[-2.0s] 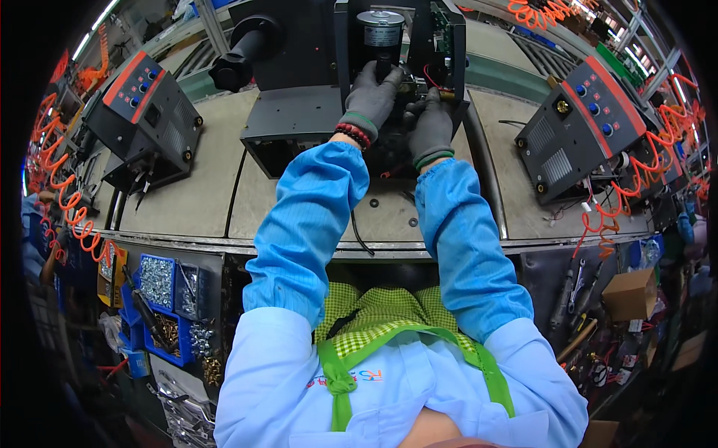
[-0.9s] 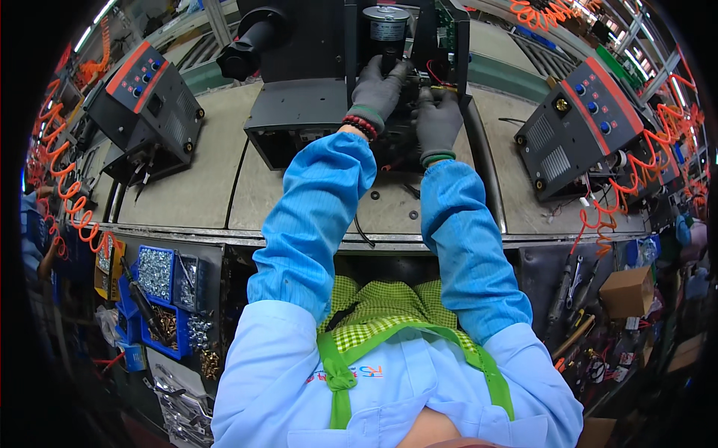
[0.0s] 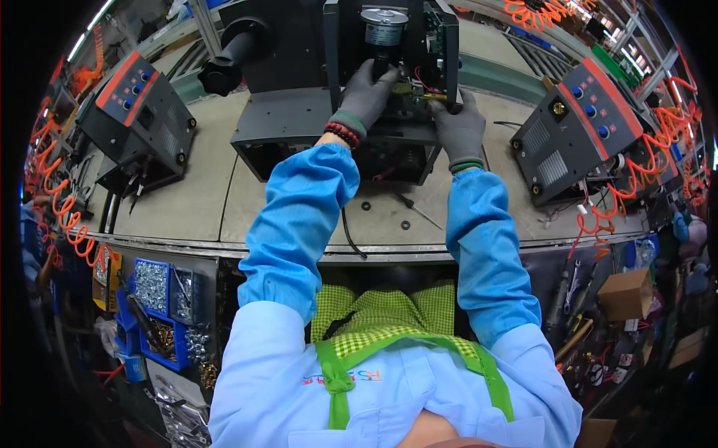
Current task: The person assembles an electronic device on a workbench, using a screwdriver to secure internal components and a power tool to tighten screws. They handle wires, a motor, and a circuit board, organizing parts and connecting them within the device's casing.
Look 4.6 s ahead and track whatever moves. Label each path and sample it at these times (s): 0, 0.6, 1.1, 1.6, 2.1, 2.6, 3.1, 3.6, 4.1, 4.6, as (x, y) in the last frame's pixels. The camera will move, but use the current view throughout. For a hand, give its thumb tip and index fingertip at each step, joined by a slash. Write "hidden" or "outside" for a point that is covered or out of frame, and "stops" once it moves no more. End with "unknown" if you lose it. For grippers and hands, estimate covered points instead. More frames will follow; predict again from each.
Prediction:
left hand: (394, 70)/(388, 70) (397, 70)/(392, 71) (396, 72)/(391, 70) (368, 54)/(367, 67) (447, 186)/(413, 127) (108, 301)/(104, 297) (138, 289)/(133, 287) (140, 222)/(132, 215) unknown
right hand: (431, 103)/(452, 91) (436, 103)/(453, 92) (438, 103)/(453, 93) (438, 101)/(456, 92) (446, 97)/(456, 90) (457, 95)/(467, 89) (470, 107)/(480, 106) (445, 107)/(464, 91) (441, 107)/(458, 92) (431, 106)/(448, 91)

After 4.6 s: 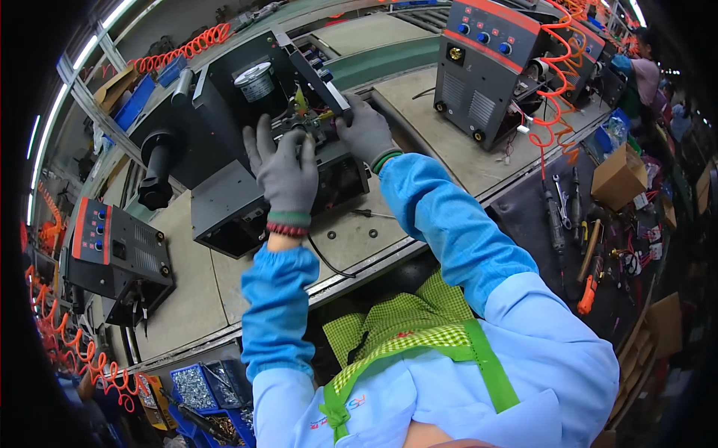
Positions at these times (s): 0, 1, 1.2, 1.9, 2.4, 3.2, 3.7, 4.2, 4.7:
left hand: (307, 142)/(298, 133) (318, 122)/(311, 111) (315, 123)/(309, 111) stops
right hand: (339, 120)/(348, 98) (330, 148)/(324, 132) (321, 140)/(318, 133) (323, 117)/(312, 118) stops

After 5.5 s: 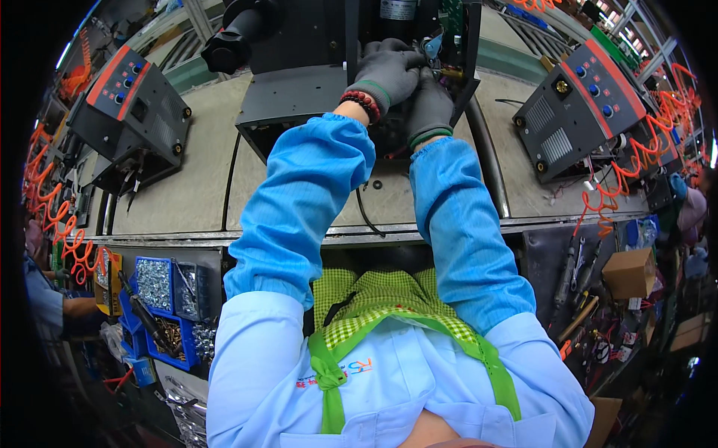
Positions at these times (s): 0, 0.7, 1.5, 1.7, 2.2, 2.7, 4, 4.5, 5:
left hand: (417, 71)/(419, 59) (417, 67)/(418, 47) (402, 72)/(381, 48) (404, 66)/(386, 48) (406, 68)/(392, 51) (408, 71)/(391, 51) (406, 70)/(390, 51) (415, 61)/(393, 51) (418, 68)/(392, 52)
right hand: (425, 71)/(415, 66) (421, 72)/(413, 71) (422, 81)/(419, 76) (422, 77)/(420, 54) (422, 64)/(424, 42) (422, 68)/(420, 52) (417, 101)/(429, 79) (459, 87)/(472, 68) (458, 91)/(464, 72)

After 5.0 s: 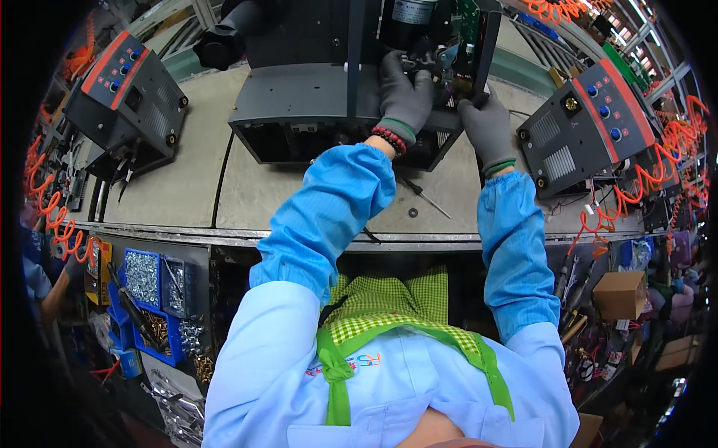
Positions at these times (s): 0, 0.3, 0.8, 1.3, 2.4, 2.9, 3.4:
left hand: (423, 74)/(398, 55) (428, 80)/(393, 52) (423, 90)/(388, 45) (426, 96)/(389, 53) (429, 87)/(385, 52) (425, 88)/(387, 45) (400, 211)/(409, 189)
right hand: (464, 102)/(472, 82) (464, 102)/(470, 81) (463, 102)/(470, 79) (464, 101)/(471, 80) (462, 101)/(468, 83) (461, 101)/(471, 85) (446, 187)/(449, 173)

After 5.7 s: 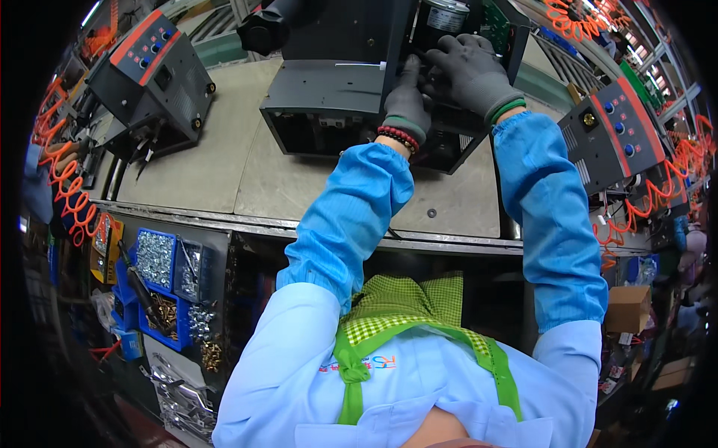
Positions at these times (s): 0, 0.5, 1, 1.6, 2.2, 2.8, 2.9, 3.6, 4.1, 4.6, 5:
wire feed motor assembly: (442, 43) (444, 44) (443, 44) (445, 45) (446, 42) (447, 59) stops
left hand: (410, 58)/(417, 66) (414, 60)/(418, 69) (397, 64)/(423, 75) (414, 68)/(427, 82) (416, 67)/(431, 75) (435, 146)/(433, 133) (417, 182)/(416, 175) (396, 190)/(396, 183) (430, 119)/(426, 104) (426, 99)/(426, 93) (437, 109)/(435, 101)
right hand: (437, 82)/(434, 54) (438, 81)/(435, 54) (439, 99)/(434, 75) (443, 94)/(440, 76) (442, 90)/(440, 75) (447, 130)/(442, 111) (450, 181)/(446, 161) (433, 217)/(434, 209) (464, 116)/(464, 110) (457, 112)/(458, 109) (462, 109)/(468, 104)

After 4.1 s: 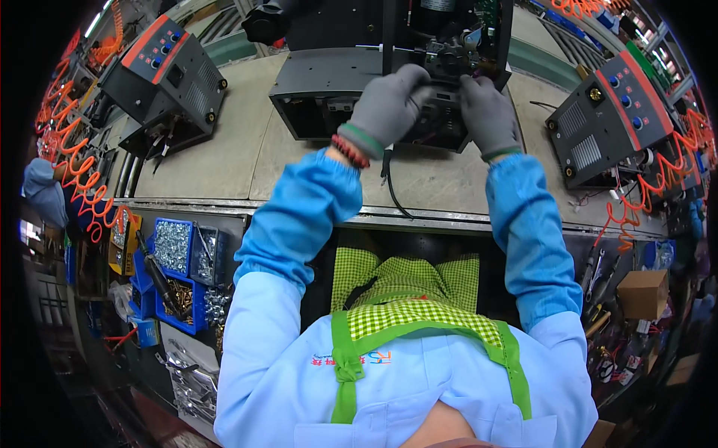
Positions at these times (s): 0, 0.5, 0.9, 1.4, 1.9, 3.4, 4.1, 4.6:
left hand: (432, 95)/(428, 81) (431, 80)/(430, 75) (442, 89)/(441, 81) (227, 207)/(219, 195) (198, 292)/(193, 288) (156, 268)/(152, 263) (182, 282)/(181, 283) (182, 255)/(178, 250)
right hand: (468, 94)/(468, 88) (463, 91)/(463, 88) (467, 88)/(472, 83) (463, 121)/(461, 102) (245, 227)/(236, 216) (267, 201)/(274, 212) (442, 175)/(441, 165) (446, 177)/(440, 161)

